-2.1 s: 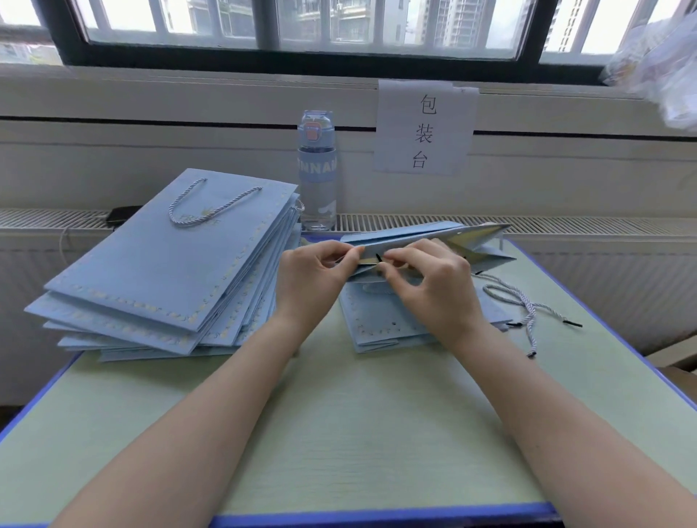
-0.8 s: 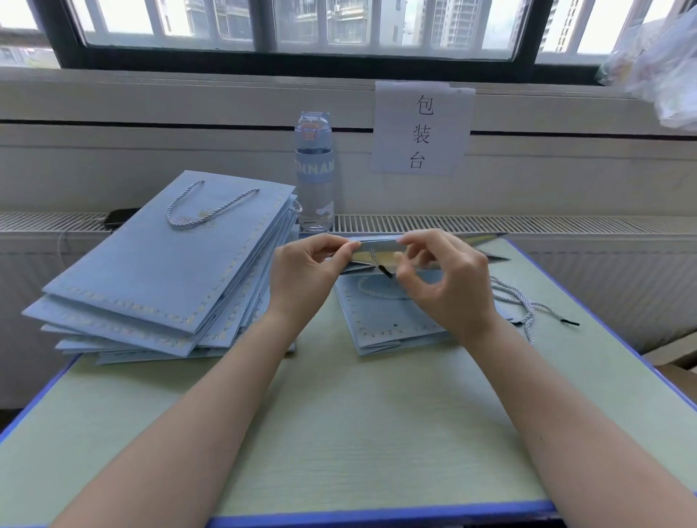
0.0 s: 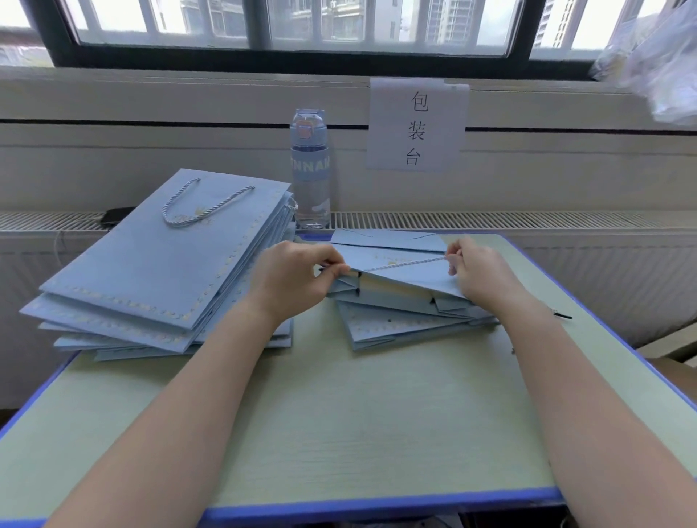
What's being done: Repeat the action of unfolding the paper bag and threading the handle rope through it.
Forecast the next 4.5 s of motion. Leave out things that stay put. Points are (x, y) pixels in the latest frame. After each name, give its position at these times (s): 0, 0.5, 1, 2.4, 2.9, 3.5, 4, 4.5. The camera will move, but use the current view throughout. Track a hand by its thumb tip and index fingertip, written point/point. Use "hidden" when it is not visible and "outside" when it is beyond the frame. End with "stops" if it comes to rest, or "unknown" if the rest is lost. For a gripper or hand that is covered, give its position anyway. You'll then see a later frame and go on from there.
light blue paper gift bag: (397, 267) (385, 247) (387, 273) (377, 265) (375, 261) (372, 262) (373, 264) (385, 265)
blue-white twisted handle rope: (412, 262) (456, 236) (412, 269) (403, 244) (401, 246) (404, 244) (386, 263) (428, 236)
left hand: (346, 260)/(341, 265) (313, 232)/(313, 234) (349, 254)/(349, 257) (387, 277)/(383, 273) (397, 278)/(395, 275) (394, 282)/(383, 285) (371, 288)/(373, 284) (385, 289)/(382, 284)
right hand: (452, 255)/(446, 258) (524, 228)/(514, 228) (458, 247)/(444, 240) (404, 265)/(415, 288) (407, 266)/(416, 287) (406, 264)/(405, 274) (405, 279)/(395, 275) (432, 239)/(439, 221)

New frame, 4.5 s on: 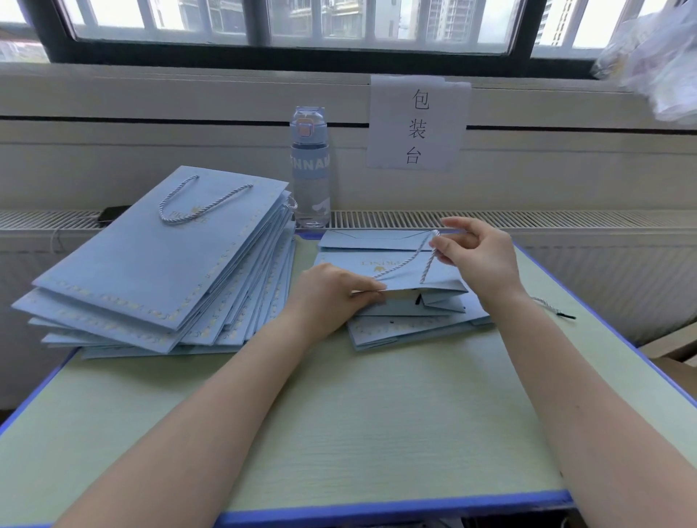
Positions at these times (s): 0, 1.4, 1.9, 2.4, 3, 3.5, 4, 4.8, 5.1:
light blue paper gift bag: (387, 265) (382, 267) (381, 245) (389, 243) (398, 219) (396, 209) (390, 200) (368, 170) (347, 180)
blue-white twisted handle rope: (430, 235) (389, 276) (380, 236) (374, 234) (372, 216) hidden hidden hidden hidden
left hand: (387, 288)/(384, 284) (372, 316)/(357, 255) (346, 251)/(340, 230) (352, 248)/(349, 226) (347, 233)/(342, 212) (314, 213)/(319, 221) (307, 226)/(309, 215) (381, 272)/(370, 230) (345, 235)/(365, 227)
right hand: (435, 238)/(442, 220) (401, 310)/(392, 281) (407, 261)/(405, 244) (426, 247)/(428, 230) (441, 230)/(454, 197) (492, 183)/(495, 178) (441, 228)/(430, 222) (394, 247)/(398, 223) (404, 228)/(396, 213)

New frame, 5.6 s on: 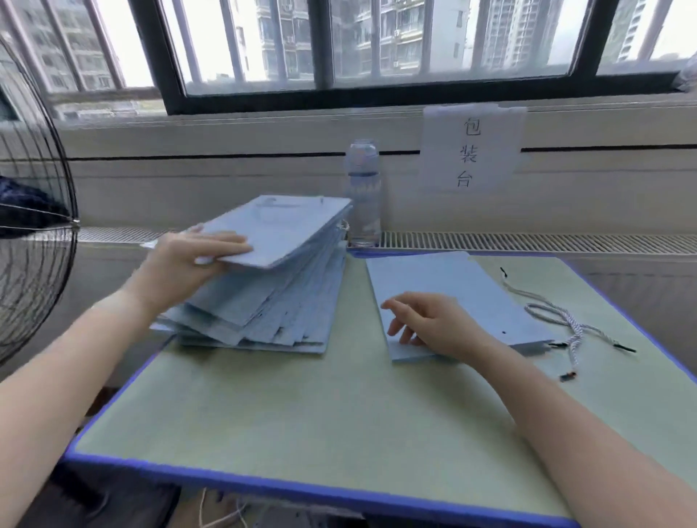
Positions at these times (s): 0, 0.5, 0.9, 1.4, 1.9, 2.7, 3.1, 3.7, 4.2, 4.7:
light blue paper gift bag: (267, 226) (253, 251) stops
light blue paper gift bag: (446, 296) (446, 296) (428, 293) (422, 285) (428, 288) stops
blue-white twisted handle rope: (568, 319) (568, 319) (568, 319) (568, 319) (516, 299) (465, 314) (525, 317) (515, 321) (521, 317) (520, 316)
left hand: (244, 269)/(259, 254) (396, 286)/(384, 246) (430, 360)/(422, 305) (416, 325)/(408, 309) (416, 332)/(406, 318) (406, 330)/(392, 321) (414, 333)/(406, 323) (405, 327)/(408, 321) (410, 294)/(405, 293) (412, 296)/(409, 294)
right hand: (392, 303)/(382, 315) (420, 293)/(411, 291) (453, 308)/(459, 295) (428, 311)/(427, 306) (536, 309)/(530, 311) (470, 302)/(448, 294) (438, 315)/(430, 316) (423, 314)/(411, 313) (427, 297)/(412, 299) (424, 301)/(413, 298)

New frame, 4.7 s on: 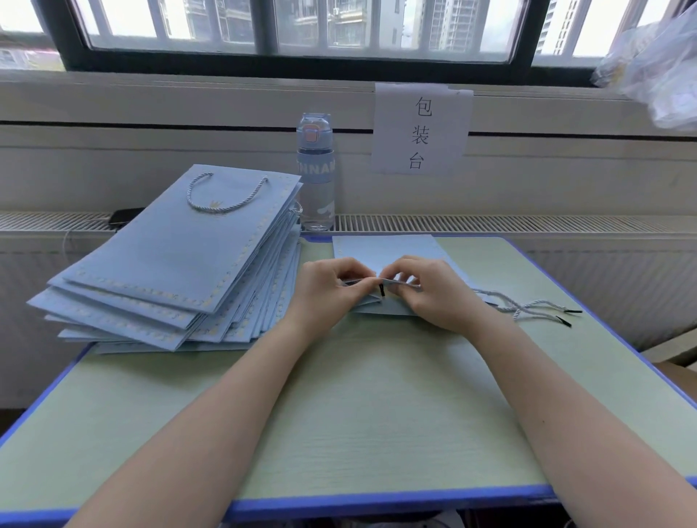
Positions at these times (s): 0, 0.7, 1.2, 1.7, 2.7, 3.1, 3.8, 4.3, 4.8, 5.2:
light blue paper gift bag: (394, 267) (391, 264) (392, 264) (387, 270) (386, 252) (386, 267) (374, 270) stops
blue-white twisted handle rope: (487, 294) (492, 283) (477, 267) (483, 295) (461, 249) (437, 267) (385, 278) (399, 279) (393, 278) (391, 279)
left hand: (377, 280)/(373, 278) (361, 261)/(357, 266) (365, 264)/(359, 269) (374, 295)/(367, 295) (318, 244)/(329, 238) (326, 265)/(334, 274) (380, 309)/(379, 317) (390, 314)/(392, 314) (392, 311)/(395, 310) (392, 309)/(392, 309)
right hand: (388, 285)/(377, 282) (371, 279)/(370, 279) (385, 273)/(385, 275) (395, 290)/(388, 293) (500, 244)/(490, 245) (515, 247)/(507, 251) (417, 285)/(408, 286) (419, 302)/(410, 300) (410, 289)/(402, 295) (403, 291)/(402, 297)

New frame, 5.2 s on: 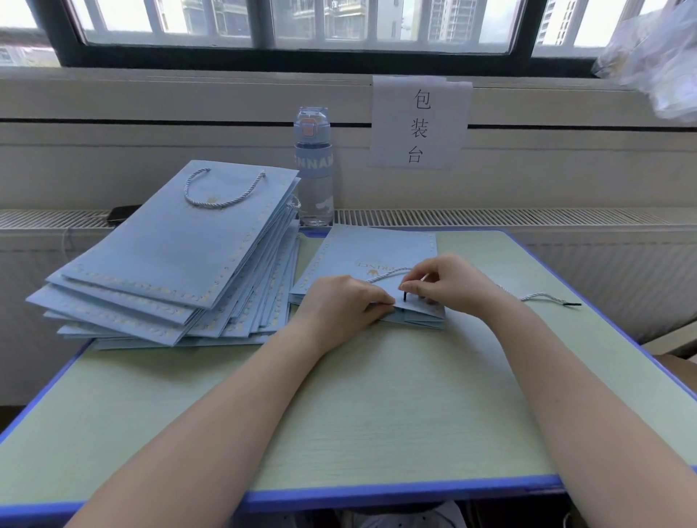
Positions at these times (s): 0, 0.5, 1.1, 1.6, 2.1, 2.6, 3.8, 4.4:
light blue paper gift bag: (376, 267) (373, 265) (370, 263) (363, 260) (363, 257) (370, 258) (375, 239) (396, 210)
blue-white twisted handle rope: (390, 273) (393, 268) (392, 262) (398, 266) (389, 268) (380, 254) (383, 235) (390, 202)
left hand: (391, 303)/(391, 303) (388, 273)/(382, 275) (378, 261)/(376, 258) (393, 269)/(396, 269) (386, 272)/(386, 270) (358, 264)/(358, 266) (356, 258)/(354, 252) (363, 250)/(364, 234)
right hand: (402, 285)/(401, 291) (408, 267)/(407, 275) (399, 267)/(399, 276) (400, 248)/(397, 265) (406, 241)/(403, 245) (403, 253)/(395, 266) (444, 260)/(412, 236) (410, 228)/(427, 193)

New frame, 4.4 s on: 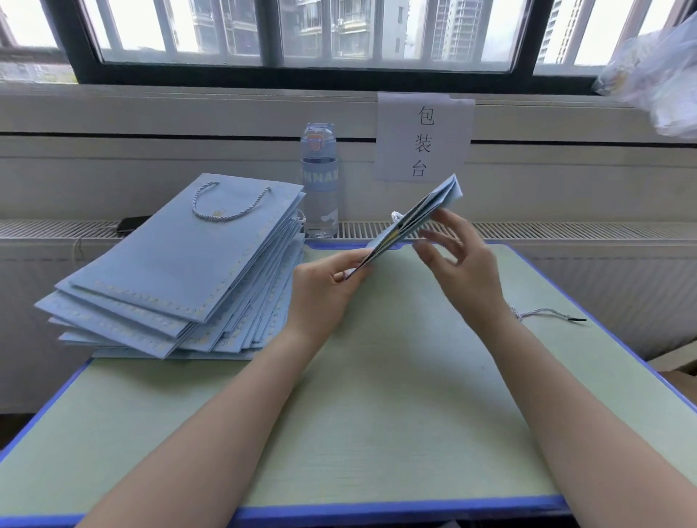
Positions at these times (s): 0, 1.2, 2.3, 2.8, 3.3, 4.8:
light blue paper gift bag: (401, 225) (380, 233) (395, 281) stops
blue-white twisted handle rope: (395, 218) (400, 316) (436, 337) (436, 337) (436, 337) hidden
blue-white twisted handle rope: (537, 312) (537, 312) (481, 283) (412, 258) (428, 257) (455, 291)
left hand: (367, 264)/(369, 248) (372, 251)/(345, 217) (380, 317)/(368, 297) (388, 296)/(391, 304) (341, 259)/(356, 257) (391, 322)/(371, 292)
right hand: (414, 243)/(431, 209) (417, 252)/(405, 246) (481, 260)/(462, 255) (417, 256)/(413, 240) (466, 256)/(460, 243) (381, 298)/(375, 298)

